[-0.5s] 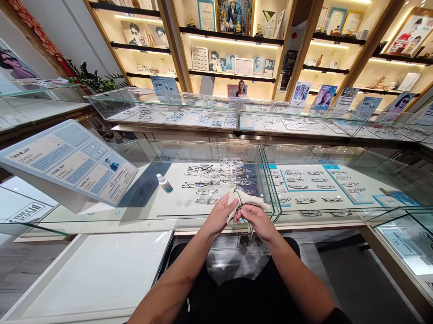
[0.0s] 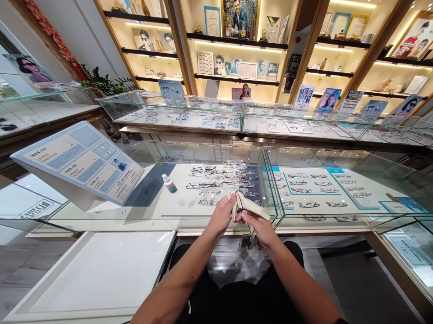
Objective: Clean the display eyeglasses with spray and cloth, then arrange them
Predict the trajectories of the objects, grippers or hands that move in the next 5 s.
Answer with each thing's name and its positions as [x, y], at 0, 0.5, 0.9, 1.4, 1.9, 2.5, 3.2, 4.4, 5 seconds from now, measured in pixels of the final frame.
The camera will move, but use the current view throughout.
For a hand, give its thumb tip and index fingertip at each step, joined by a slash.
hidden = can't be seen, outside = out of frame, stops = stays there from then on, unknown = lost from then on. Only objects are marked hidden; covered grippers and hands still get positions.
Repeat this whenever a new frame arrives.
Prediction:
dark thin-framed eyeglasses: [242, 210] [241, 211] [242, 211] [242, 209] [242, 208] [243, 209] [239, 211] [248, 207] [247, 201]
cream cleaning cloth: [246, 206] [245, 208] [242, 206] [242, 204] [240, 202] [242, 203] [232, 204] [242, 214] [242, 215]
left hand: [237, 194]/[240, 208] [239, 199]/[240, 206] [244, 205]/[242, 202] [242, 204]/[241, 201] [239, 202]/[240, 201] [243, 204]/[242, 204] [237, 196]/[237, 206] [241, 206]/[245, 215] [247, 204]/[249, 203]
right hand: [241, 213]/[237, 221] [240, 214]/[237, 222] [243, 212]/[238, 220] [242, 211]/[237, 217] [242, 212]/[239, 216] [243, 212]/[239, 216] [238, 215]/[235, 219] [251, 198]/[246, 201] [246, 199]/[243, 203]

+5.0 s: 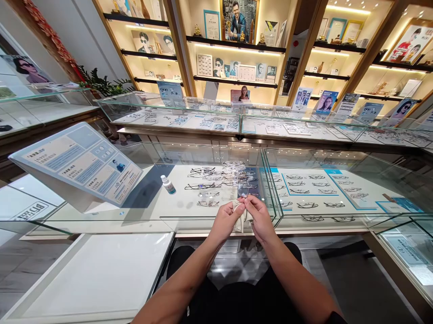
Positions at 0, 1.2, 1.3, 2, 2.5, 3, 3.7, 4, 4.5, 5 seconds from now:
dark thin-framed eyeglasses: [246, 202] [245, 201] [244, 201] [245, 200] [245, 200] [248, 201] [248, 201] [248, 199] [272, 192] [271, 203]
cream cleaning cloth: [241, 215] [241, 221] [240, 220] [241, 223] [243, 225] [247, 221] [247, 220] [247, 222] [247, 206] [257, 199]
left hand: [246, 205]/[248, 204] [246, 210]/[248, 207] [243, 205]/[246, 206] [241, 204]/[244, 211] [245, 207]/[247, 205] [246, 211]/[251, 207] [244, 206]/[250, 208] [250, 209]/[252, 207] [240, 199]/[244, 202] [265, 214]/[264, 205]
right hand: [245, 199]/[242, 203] [246, 201]/[245, 204] [245, 202]/[244, 205] [245, 202]/[245, 206] [244, 201]/[244, 206] [250, 198]/[249, 201] [250, 199]/[248, 202] [249, 200]/[247, 203] [276, 189]/[274, 192] [278, 193]/[276, 195]

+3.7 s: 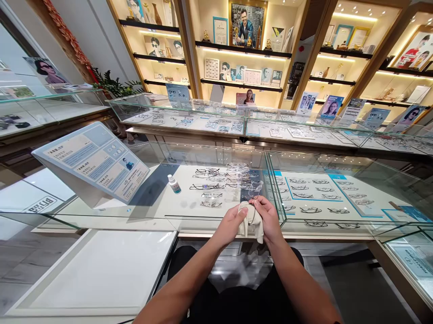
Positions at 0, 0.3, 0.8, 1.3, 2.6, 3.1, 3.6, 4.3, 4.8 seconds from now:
dark thin-framed eyeglasses: [253, 202] [253, 201] [277, 195] [277, 205] [246, 195] stops
cream cleaning cloth: [252, 221] [252, 224] [253, 208] [262, 202] stops
left hand: [249, 208]/[255, 210] [255, 211]/[257, 209] [245, 201]/[249, 203] [268, 216]/[268, 208] [242, 204]/[236, 187] [236, 198]/[229, 183] [237, 199]/[231, 184] stops
right hand: [255, 201]/[253, 204] [254, 202]/[251, 205] [281, 192]/[279, 194] [284, 195]/[281, 198] [264, 190]/[260, 193] [268, 201]/[263, 196] [270, 198]/[264, 193] [260, 203]/[264, 189] [262, 203]/[267, 191]

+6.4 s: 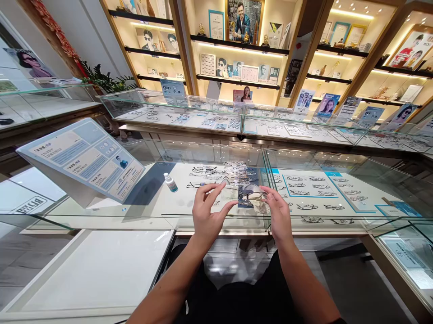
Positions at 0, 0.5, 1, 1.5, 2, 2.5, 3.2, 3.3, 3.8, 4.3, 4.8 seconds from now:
dark thin-framed eyeglasses: [243, 192] [242, 194] [243, 197] [242, 202] [239, 206] [246, 197] [228, 200] [222, 193] [202, 173] [204, 172] hidden
left hand: [235, 199]/[226, 183] [235, 199]/[227, 184] [236, 203]/[233, 186] [239, 212]/[238, 193] [240, 215]/[239, 196] [237, 213]/[237, 206] [228, 202]/[228, 204] [222, 195]/[221, 198] [200, 177]/[202, 177] [201, 179]/[202, 178] [206, 175]/[203, 174]
right hand: [268, 194]/[261, 189] [270, 195]/[258, 191] [264, 199]/[260, 193] [251, 208]/[249, 211] [250, 209]/[247, 214] [252, 202]/[249, 205] [237, 216]/[232, 205] [245, 209]/[241, 201] [278, 201]/[278, 197] stops

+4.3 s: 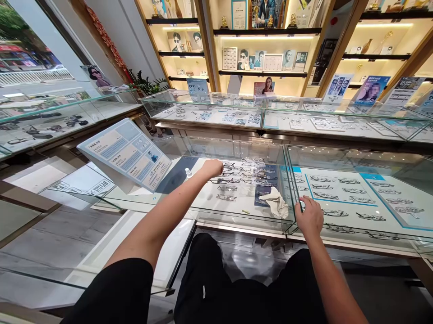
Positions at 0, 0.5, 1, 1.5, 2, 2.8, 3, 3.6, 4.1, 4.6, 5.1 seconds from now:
light thin-framed eyeglasses: hidden hidden [227, 163] [250, 188] [249, 190] [249, 188] [251, 184] [248, 184] [250, 186] [247, 190] [253, 187]
left hand: [219, 174]/[220, 173] [224, 170]/[221, 169] [226, 161]/[224, 163] [248, 186]/[246, 189] [248, 189]/[246, 191] [245, 186]/[245, 187] [245, 185]/[245, 187] [244, 185]/[243, 186] [246, 187]/[245, 188] [244, 185]/[243, 186] [248, 188]/[248, 191]
right hand: [298, 203]/[299, 200] [299, 203]/[298, 200] [300, 203]/[299, 200] [250, 193]/[251, 193] [247, 194]/[250, 197] [254, 191]/[253, 193] [266, 186]/[264, 186] [255, 190]/[256, 181] [253, 194]/[248, 186] [250, 196]/[247, 188] [259, 190]/[271, 175]

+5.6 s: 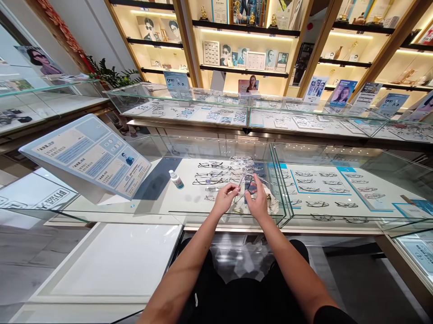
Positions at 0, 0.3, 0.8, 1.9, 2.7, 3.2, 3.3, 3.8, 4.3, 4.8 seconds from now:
light thin-framed eyeglasses: [244, 188] [240, 187] [229, 188] [233, 185] [239, 184] [242, 184] [245, 184] [244, 194] [246, 198] [248, 193]
small white spray bottle: [177, 179] [177, 179] [177, 179] [177, 179] [174, 181] [179, 193] [179, 196] [223, 194] [226, 197] [226, 207]
left hand: [240, 188]/[239, 190] [236, 186]/[236, 188] [222, 181]/[222, 183] [233, 187]/[234, 188] [184, 179]/[166, 174] [168, 179]/[181, 189] [167, 179]/[185, 197] [227, 189]/[225, 200] [232, 192]/[229, 204] [237, 203]/[228, 214]
right hand: [247, 191]/[254, 174] [246, 191]/[247, 179] [250, 190]/[250, 192] [233, 192]/[231, 186] [237, 190]/[233, 188] [241, 193]/[237, 191] [243, 196]/[239, 194] [240, 212]/[233, 214] [243, 209]/[236, 211] [248, 199]/[242, 201]

